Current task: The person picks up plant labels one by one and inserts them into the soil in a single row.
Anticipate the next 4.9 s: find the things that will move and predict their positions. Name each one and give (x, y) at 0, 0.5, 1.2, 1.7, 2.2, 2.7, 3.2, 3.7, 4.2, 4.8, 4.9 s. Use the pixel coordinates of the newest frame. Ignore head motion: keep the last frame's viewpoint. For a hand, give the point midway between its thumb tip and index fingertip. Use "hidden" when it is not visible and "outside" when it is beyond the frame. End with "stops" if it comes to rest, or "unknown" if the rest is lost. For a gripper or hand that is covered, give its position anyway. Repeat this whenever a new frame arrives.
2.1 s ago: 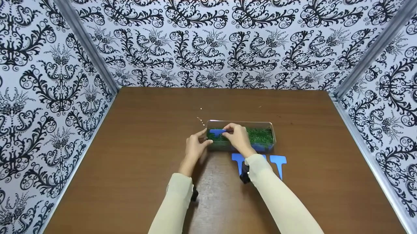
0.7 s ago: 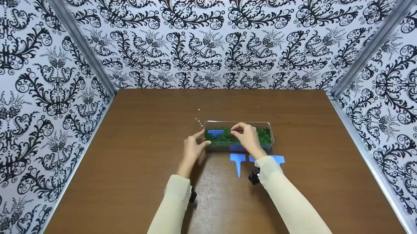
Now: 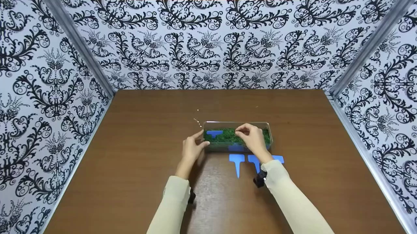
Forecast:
right hand: (237, 133) (240, 136) (242, 141) (243, 146) (244, 149) (245, 151) (245, 153) (244, 155) (244, 157) (243, 160) (243, 161)

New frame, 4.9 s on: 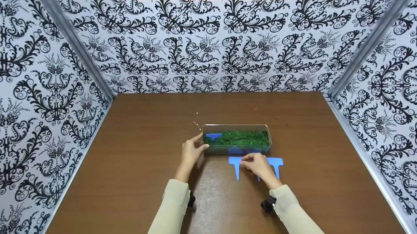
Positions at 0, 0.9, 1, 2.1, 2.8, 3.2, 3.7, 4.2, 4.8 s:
blue T-shaped plant label: (237, 164) (237, 164) (237, 164) (236, 163) (233, 163) (232, 163) (232, 162) (232, 157) (232, 150)
right hand: (242, 163) (241, 169) (241, 170) (239, 171) (241, 170) (239, 170) (236, 167) (237, 162) (237, 156)

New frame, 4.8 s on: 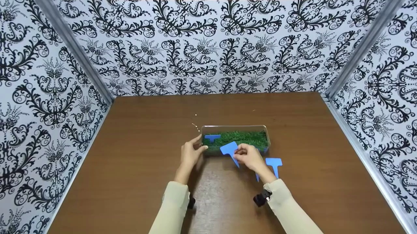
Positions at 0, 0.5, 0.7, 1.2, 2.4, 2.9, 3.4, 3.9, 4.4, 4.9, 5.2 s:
blue T-shaped plant label: (231, 151) (231, 145) (231, 143) (230, 139) (231, 132) (230, 132) stops
right hand: (236, 157) (235, 151) (235, 148) (234, 145) (235, 137) (235, 137) (233, 137) stops

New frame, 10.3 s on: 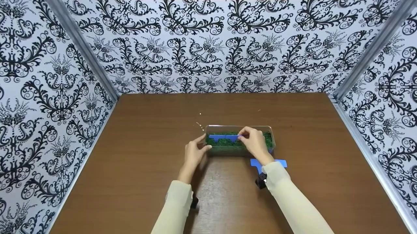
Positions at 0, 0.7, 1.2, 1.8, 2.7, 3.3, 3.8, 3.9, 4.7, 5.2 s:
right hand: (239, 138) (240, 138) (242, 138) (245, 138) (247, 139) (249, 140) (252, 141) (252, 141) (255, 144) (258, 146)

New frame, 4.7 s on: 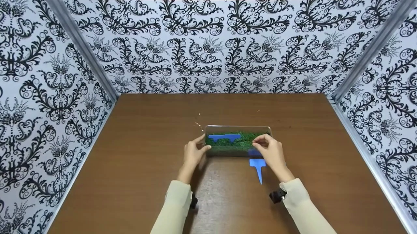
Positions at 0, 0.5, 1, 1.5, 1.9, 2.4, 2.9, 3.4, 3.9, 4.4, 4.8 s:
right hand: (255, 144) (257, 146) (259, 149) (260, 151) (261, 153) (261, 156) (262, 158) (262, 161) (262, 164) (261, 170) (261, 172)

